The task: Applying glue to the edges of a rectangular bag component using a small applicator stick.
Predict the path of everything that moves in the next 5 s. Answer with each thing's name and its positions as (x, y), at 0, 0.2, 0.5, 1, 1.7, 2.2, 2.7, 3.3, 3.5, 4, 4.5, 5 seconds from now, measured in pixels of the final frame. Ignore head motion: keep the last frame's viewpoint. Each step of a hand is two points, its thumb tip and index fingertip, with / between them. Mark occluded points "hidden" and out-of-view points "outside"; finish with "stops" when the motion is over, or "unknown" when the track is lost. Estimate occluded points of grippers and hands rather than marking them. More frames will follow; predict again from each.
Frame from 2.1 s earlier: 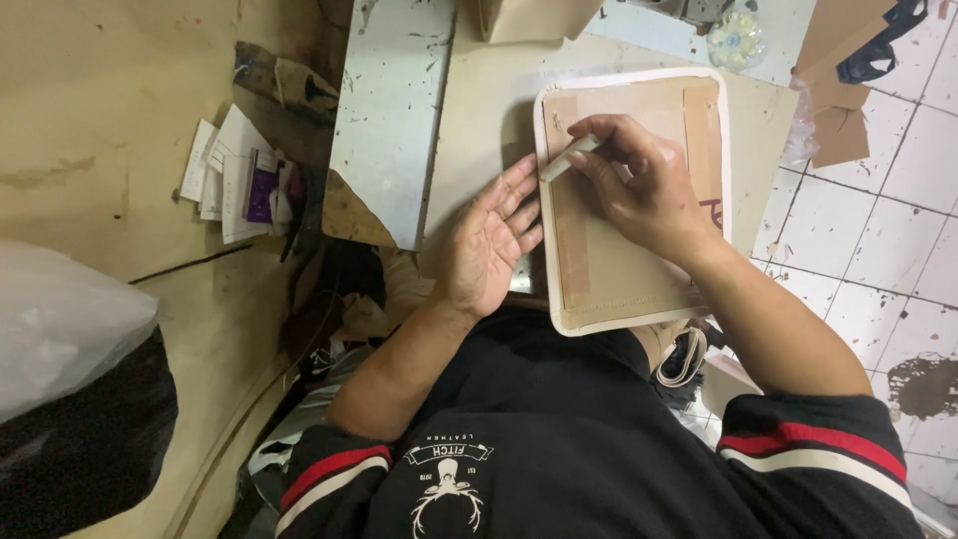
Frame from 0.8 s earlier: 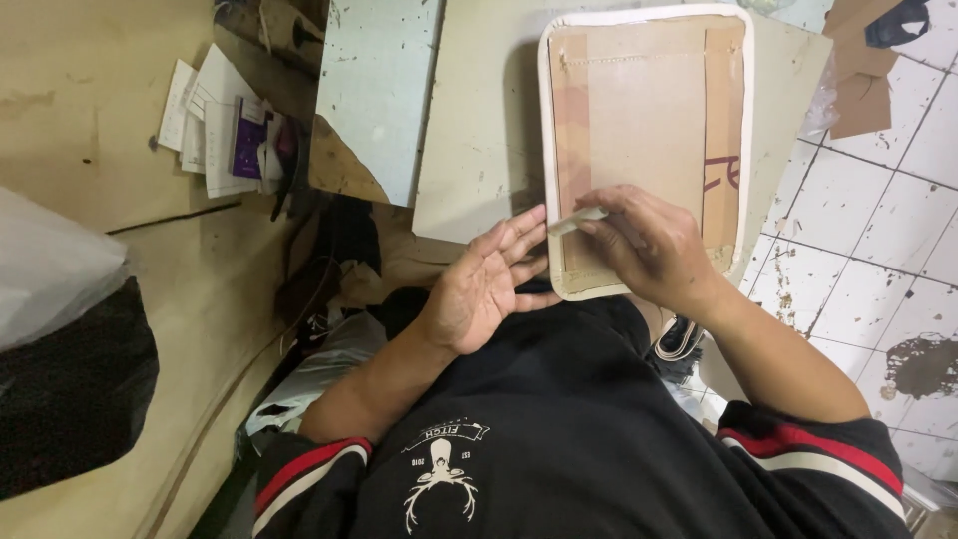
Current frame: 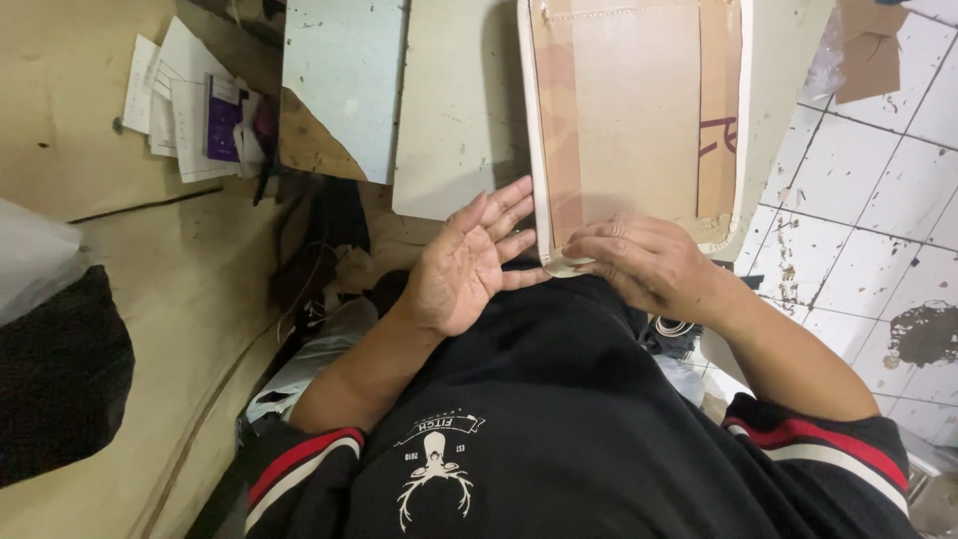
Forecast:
rectangular bag component with white rim: (636, 124) (635, 124) (635, 121) (633, 123) (634, 123) (642, 110) stops
white glue applicator stick: (572, 265) (574, 270) (596, 256) (581, 247) (588, 247) (678, 172) outside outside outside outside outside (571, 41)
left hand: (476, 206)/(528, 184) (477, 200)/(531, 181) (477, 198)/(530, 178) (477, 197)/(529, 178) (476, 200)/(528, 178) (479, 189)/(532, 172) (466, 158)/(527, 149) stops
right hand: (579, 264)/(568, 251) (595, 274)/(574, 266) (618, 260)/(601, 250) (609, 264)/(582, 253) (608, 256)/(588, 245) (714, 178)/(711, 158) outside outside outside outside outside (577, 36)/(577, 3)

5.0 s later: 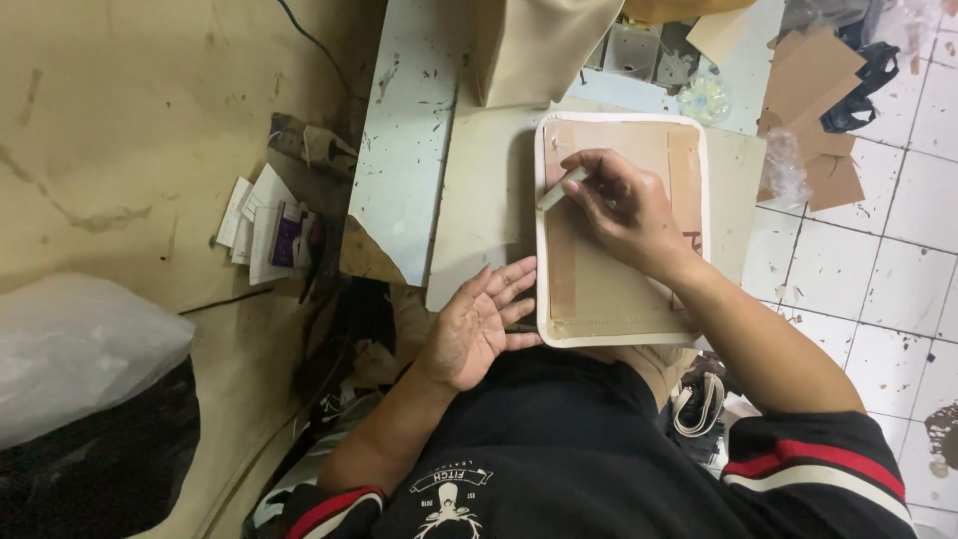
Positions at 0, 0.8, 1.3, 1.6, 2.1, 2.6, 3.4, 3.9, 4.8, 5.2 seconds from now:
rectangular bag component with white rim: (623, 231) (623, 228) (623, 229) (622, 228) (611, 230) (612, 231) (537, 262) (629, 262) stops
white glue applicator stick: (561, 189) (565, 294) (566, 330) (576, 336) (791, 151) (750, 84) (740, 76) (735, 85) (784, 77) (800, 54)
left hand: (484, 268)/(536, 260) (485, 274)/(536, 263) (484, 273)/(534, 263) (482, 271)/(532, 262) (590, 363)/(595, 341) (608, 338)/(607, 314) (463, 297)/(467, 278) (547, 265)/(549, 268) (509, 273)/(512, 227) (498, 253)/(509, 207)
right hand: (565, 186)/(563, 165) (565, 297)/(563, 279) (569, 333)/(561, 318) (591, 336)/(575, 327) (809, 148)/(816, 135) (754, 83)/(753, 71) (757, 66)/(757, 57) (741, 77)/(744, 66) (797, 65)/(797, 66) (818, 40)/(821, 34)

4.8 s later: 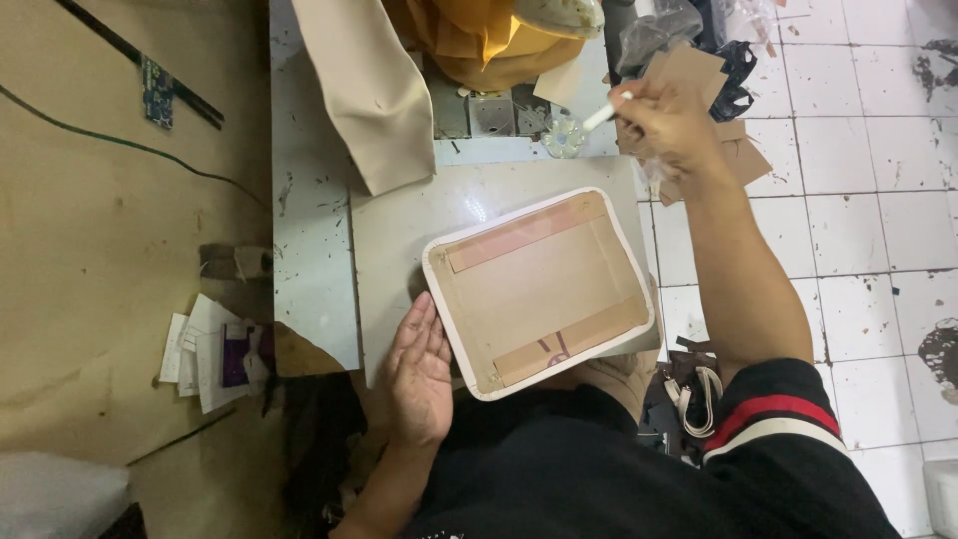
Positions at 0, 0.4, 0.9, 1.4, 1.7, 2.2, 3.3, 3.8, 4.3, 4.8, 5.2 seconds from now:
rectangular bag component with white rim: (539, 292) (540, 292) (537, 291) (537, 288) (536, 288) (534, 286) (527, 288) (530, 279) stops
white glue applicator stick: (605, 112) (609, 93) (550, 144) (443, 234) (440, 236) (440, 256) (453, 310) (461, 325) (458, 336) (464, 350) (468, 363)
left hand: (422, 338)/(421, 295) (403, 323)/(412, 279) (396, 317)/(410, 273) (394, 316)/(410, 271) (392, 315)/(411, 271) (389, 316)/(408, 270) (388, 371)/(421, 330) (370, 357)/(405, 314) (383, 383)/(414, 340) stops
right hand: (611, 102)/(610, 102) (616, 81)/(616, 75) (556, 135)/(554, 125) (451, 228)/(446, 209) (447, 232)/(443, 213) (445, 254)/(439, 236) (458, 308)/(452, 295) (463, 325)/(459, 311) (459, 336)/(455, 322) (465, 348)/(461, 336) (473, 362)/(462, 354)

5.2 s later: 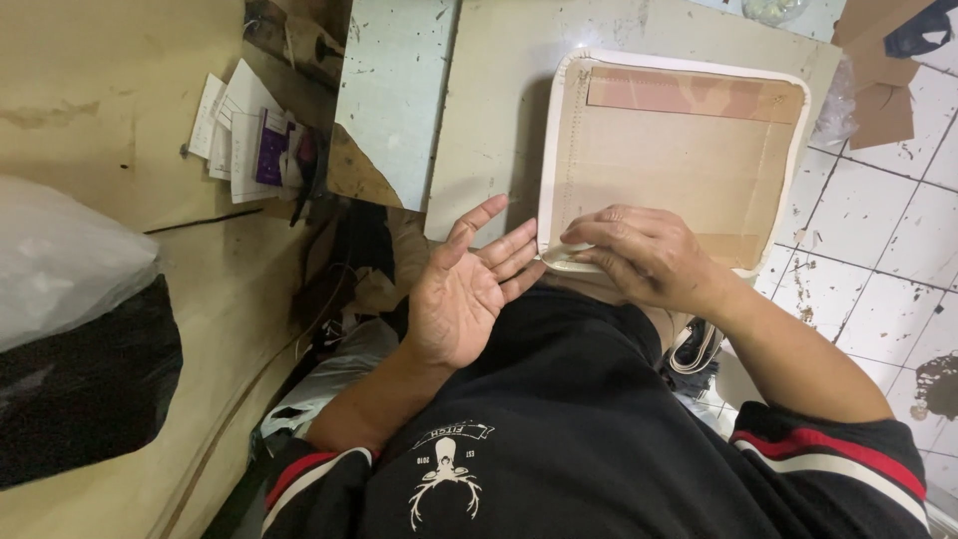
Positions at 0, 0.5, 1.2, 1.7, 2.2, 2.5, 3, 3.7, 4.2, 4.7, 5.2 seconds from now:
rectangular bag component with white rim: (671, 163) (672, 165) (676, 168) (677, 168) (681, 167) (679, 165) (677, 164) (675, 169) (673, 167) (592, 176) (593, 157)
white glue applicator stick: (569, 250) (572, 261) (589, 233) (590, 238) (617, 143) (635, 83) (601, 55) (880, 77) (881, 19) (831, 41) (816, 44)
left hand: (458, 235)/(500, 197) (458, 234)/(500, 198) (456, 235)/(499, 200) (458, 235)/(501, 200) (458, 232)/(502, 198) (476, 203)/(501, 170) (498, 177)/(514, 143) (567, 161)/(538, 115) (610, 146)/(581, 101) (511, 170)/(490, 143) (506, 161)/(492, 141)
right hand: (575, 251)/(566, 238) (610, 272)/(572, 264) (620, 252)/(590, 239) (618, 262)/(590, 246) (646, 230)/(621, 217) (643, 90)/(636, 72) (611, 75)/(603, 57) (897, 80)/(910, 66) (871, 39)/(900, 35) (819, 61)/(837, 55) (805, 65)/(823, 57)

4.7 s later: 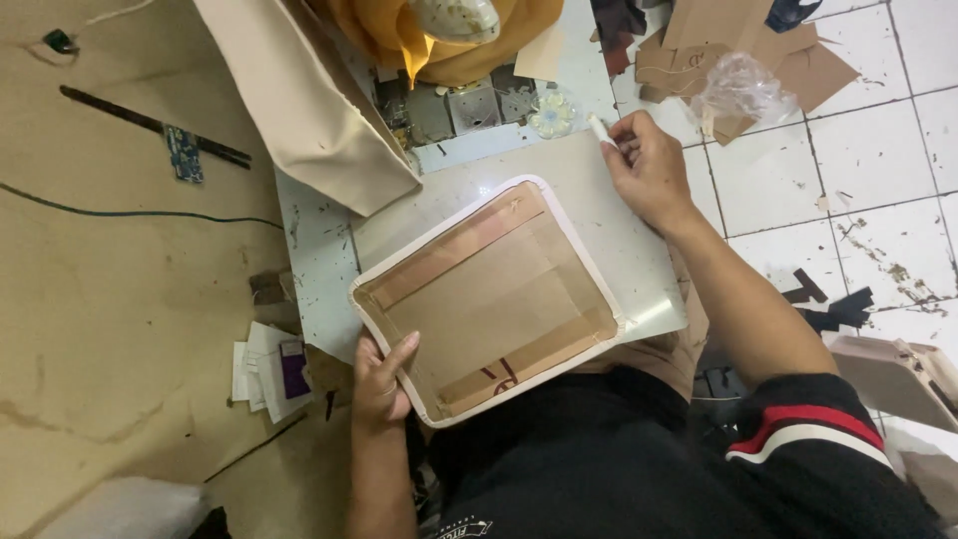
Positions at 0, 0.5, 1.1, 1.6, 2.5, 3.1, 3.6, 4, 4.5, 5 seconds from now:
rectangular bag component with white rim: (486, 301) (474, 292) (467, 285) (470, 292) (472, 295) (476, 303) stops
white glue applicator stick: (603, 133) (596, 139) (598, 142) (566, 141) (551, 143) (569, 125) (559, 96) (553, 105) (566, 104) (573, 92)
left hand: (419, 329)/(402, 315) (407, 328)/(396, 317) (406, 334)/(385, 314) (406, 350)/(390, 325) (410, 353)/(381, 319) (412, 354)/(390, 321) (413, 347)/(399, 324) stops
right hand: (606, 147)/(614, 139) (601, 152)/(606, 144) (603, 152)/(607, 145) (571, 170)/(554, 165) (532, 190)/(536, 155) (558, 144)/(548, 126) (555, 99)/(549, 87) (553, 105)/(546, 96) (564, 96)/(559, 86) (570, 80)/(565, 57)

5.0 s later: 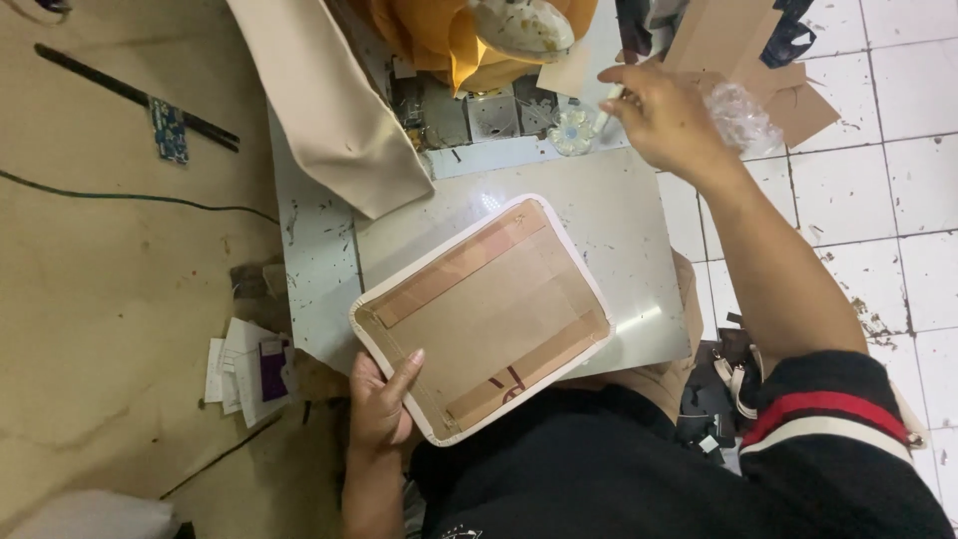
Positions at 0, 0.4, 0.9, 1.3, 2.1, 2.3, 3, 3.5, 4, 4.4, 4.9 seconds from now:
white glue applicator stick: (606, 109) (564, 167) (552, 196) (559, 220) (561, 222) (563, 214) (564, 203) (568, 116) (593, 118) (681, 52) (585, 194)
right hand: (605, 97)/(601, 72) (570, 164)/(551, 141) (551, 195)/(539, 178) (560, 217)/(548, 208) (570, 224)/(559, 215) (565, 212)/(554, 203) (568, 199)/(558, 186) (581, 125)/(565, 109) (591, 114)/(587, 97) (677, 37)/(679, 23) (589, 185)/(574, 162)

